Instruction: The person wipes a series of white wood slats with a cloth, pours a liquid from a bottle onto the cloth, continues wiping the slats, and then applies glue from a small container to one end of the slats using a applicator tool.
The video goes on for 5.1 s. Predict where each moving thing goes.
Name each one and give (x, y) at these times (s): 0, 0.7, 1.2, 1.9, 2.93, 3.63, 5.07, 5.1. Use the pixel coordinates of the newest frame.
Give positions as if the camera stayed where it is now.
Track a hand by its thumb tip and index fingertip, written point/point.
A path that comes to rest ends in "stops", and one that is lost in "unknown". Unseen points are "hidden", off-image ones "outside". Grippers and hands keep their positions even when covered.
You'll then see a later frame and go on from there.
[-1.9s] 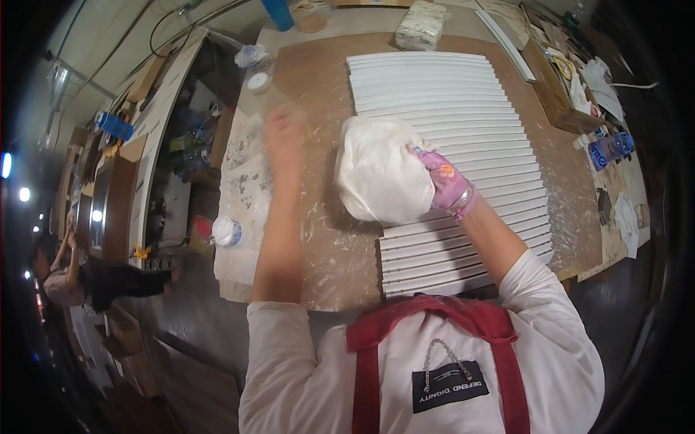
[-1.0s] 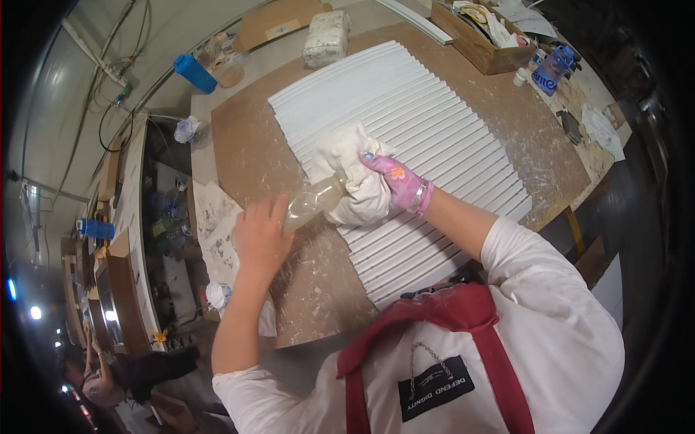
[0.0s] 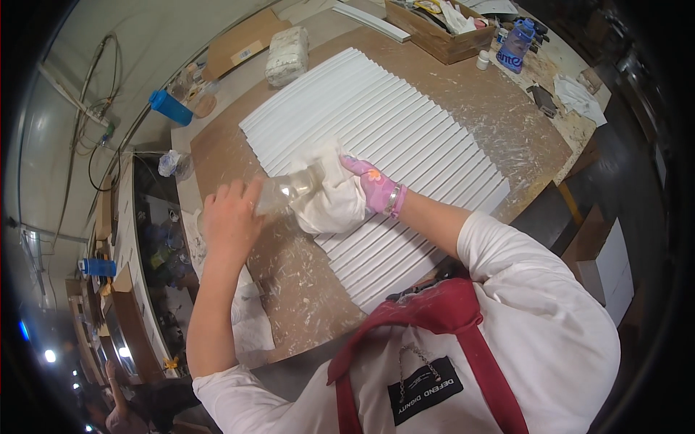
white cloth rag: (328, 190) (331, 185) (334, 181) (397, 128) (382, 186) (464, 180) (332, 232) (349, 220)
clear plastic bottle with white cap: (278, 193) (269, 208) (270, 213) (199, 209) stops
left hand: (258, 213)/(257, 181) (254, 229)/(248, 197) (256, 232)/(253, 203) (211, 206)/(190, 205) (385, 297)/(359, 263) (385, 297)/(359, 261) (385, 294)/(340, 282) (385, 294)/(343, 278)
right hand: (343, 156)/(322, 165) (343, 153)/(321, 167) (345, 149)/(325, 166) (427, 104)/(401, 106) (407, 203)/(395, 181) (482, 188)/(475, 174) (350, 237)/(334, 233) (363, 229)/(349, 227)

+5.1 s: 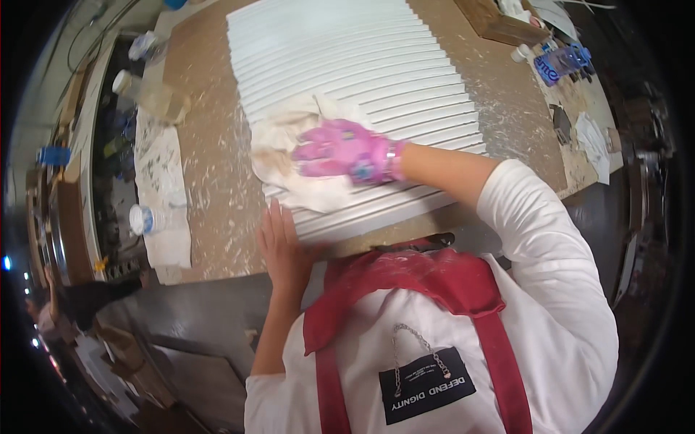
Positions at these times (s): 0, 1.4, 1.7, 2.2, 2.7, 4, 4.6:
white cloth rag: (301, 150) (217, 109) (392, 69) (363, 60) outside (302, 30) (300, 17)
left hand: (319, 243)/(277, 212) (186, 149)/(199, 132) (272, 121)/(258, 94) (237, 117)/(230, 104) (203, 81)/(207, 75) (259, 68)/(249, 54) (249, 23)/(240, 11)
right hand: (314, 164)/(299, 158) (245, 131)/(243, 124) (399, 77)/(388, 68) (339, 64)/(331, 55) (300, 18)/(296, 10) (326, 45)/(311, 38) (321, 34)/(316, 24)

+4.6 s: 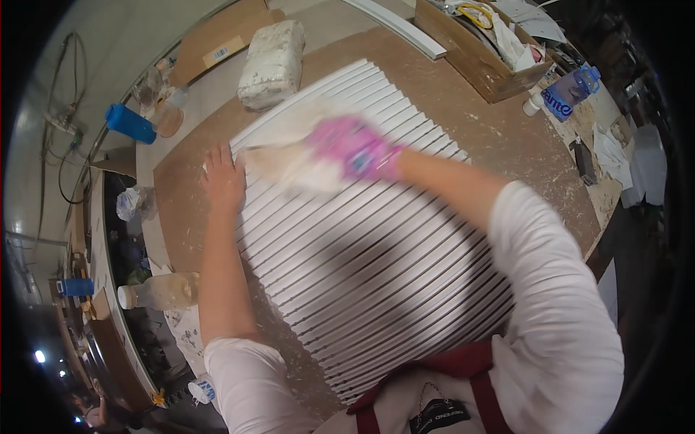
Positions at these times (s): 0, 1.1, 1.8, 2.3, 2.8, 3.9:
white cloth rag: (295, 150) (303, 108) (309, 116) (267, 107) (215, 145) (303, 111)
left hand: (239, 159)/(224, 144) (271, 118)/(285, 105) (340, 117)/(328, 89) (287, 101)/(281, 83) (217, 139)/(209, 126) (310, 103)/(306, 90)
right hand: (327, 166)/(317, 153) (332, 66)/(312, 70) (354, 88)/(351, 69) (346, 88)/(342, 68) (358, 85)/(354, 66) unknown

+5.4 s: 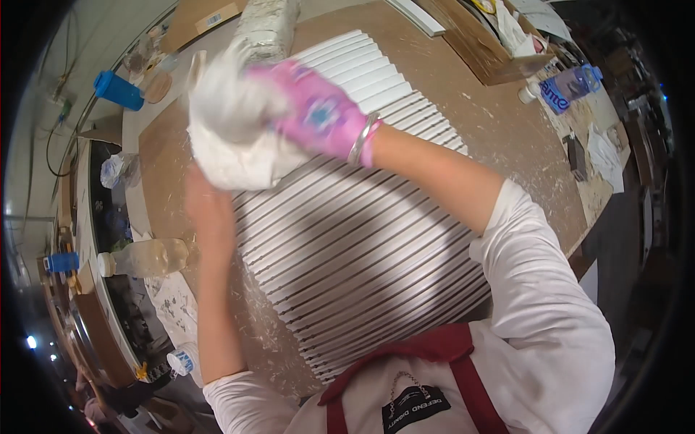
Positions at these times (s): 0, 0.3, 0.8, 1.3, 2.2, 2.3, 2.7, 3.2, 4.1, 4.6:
white cloth rag: (239, 119) (363, 104) (473, 89) stops
row of white wood slats: (347, 195) (351, 196) (350, 200) (353, 195) (357, 225) (358, 225) (369, 243) (371, 248) (285, 282) (285, 282)
small flat applicator pad: hidden hidden hidden hidden hidden hidden (209, 349) (209, 349) (204, 346) (195, 338)
thin metal glue spatula: hidden hidden hidden hidden hidden hidden hidden (187, 399) (175, 370) (177, 366)
left hand: (228, 175)/(209, 153) (262, 184)/(241, 160) (263, 180)/(241, 159) (229, 126)/(210, 107) (318, 265)/(304, 225) (320, 264)/(300, 225) (332, 302)/(307, 271) (355, 356)/(334, 336) (173, 368)/(176, 371) (181, 357)/(181, 358)
right hand: (269, 124)/(250, 84) (395, 101)/(383, 85) (388, 137)/(385, 102) (345, 100)/(338, 64) (419, 215)/(407, 172) (420, 202)/(410, 160) (443, 266)/(442, 227) (472, 293)/(472, 261) (216, 348)/(194, 327) (204, 340)/(190, 320)

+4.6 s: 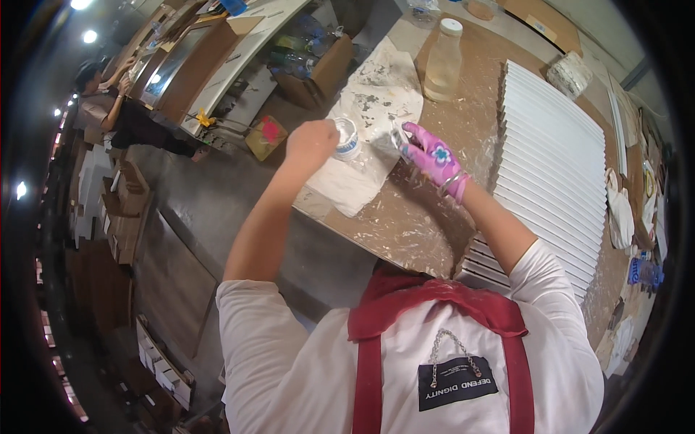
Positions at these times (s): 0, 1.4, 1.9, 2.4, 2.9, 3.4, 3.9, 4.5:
small flat applicator pad: (399, 139) (350, 129) (355, 126) (357, 124) (354, 120) (355, 132) stops
thin metal glue spatula: (339, 135) (312, 127) (342, 134) (349, 131) (321, 135) (327, 129) (323, 134) (347, 135)
left hand: (336, 137)/(328, 138) (289, 138)/(288, 147) (322, 148)/(322, 155) (330, 148)/(330, 156) (306, 142)/(310, 151) (323, 133)/(316, 138) (305, 147)/(307, 156) (332, 152)/(336, 159)
right hand: (403, 149)/(406, 127) (360, 116)/(347, 123) (367, 119)/(354, 128) (370, 117)/(358, 123) (367, 113)/(357, 121) (358, 123)/(362, 128) (378, 122)/(370, 131) (370, 122)/(355, 129)

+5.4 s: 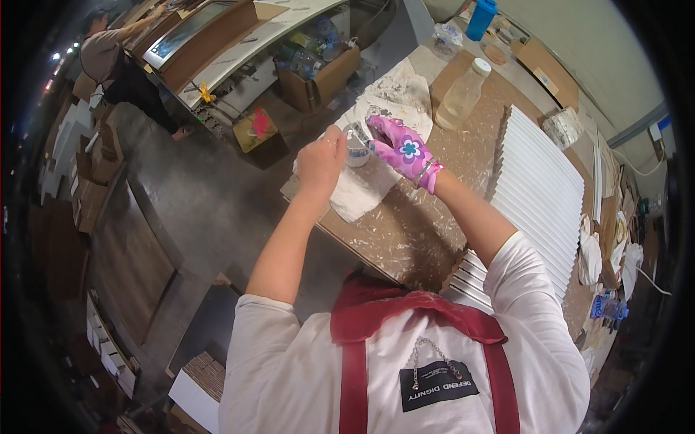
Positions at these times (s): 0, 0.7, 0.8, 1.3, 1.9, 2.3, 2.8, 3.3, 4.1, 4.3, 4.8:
small flat applicator pad: (365, 132) (428, 135) (446, 140) (542, 240) (521, 250) (526, 239) (533, 239) (561, 267) (514, 282) (570, 308) (558, 306)
thin metal glue spatula: (350, 135) (335, 138) (339, 137) (360, 140) (356, 132) stops
left hand: (344, 137)/(337, 142) (338, 130)/(329, 134) (338, 129)/(329, 134) (384, 158)/(381, 142) (440, 298)/(443, 250) (439, 300)/(444, 253) (427, 296)/(439, 254) (421, 296)/(433, 250) (418, 291)/(430, 249) stops
right hand: (376, 143)/(372, 119) (448, 155)/(424, 145) (466, 157)/(440, 147) (553, 257)/(538, 237) (519, 265)/(528, 247) (524, 253)/(532, 238) (538, 253)/(537, 245) (557, 278)/(560, 267) (526, 291)/(522, 288) (564, 307)/(566, 302) (546, 311)/(547, 307)

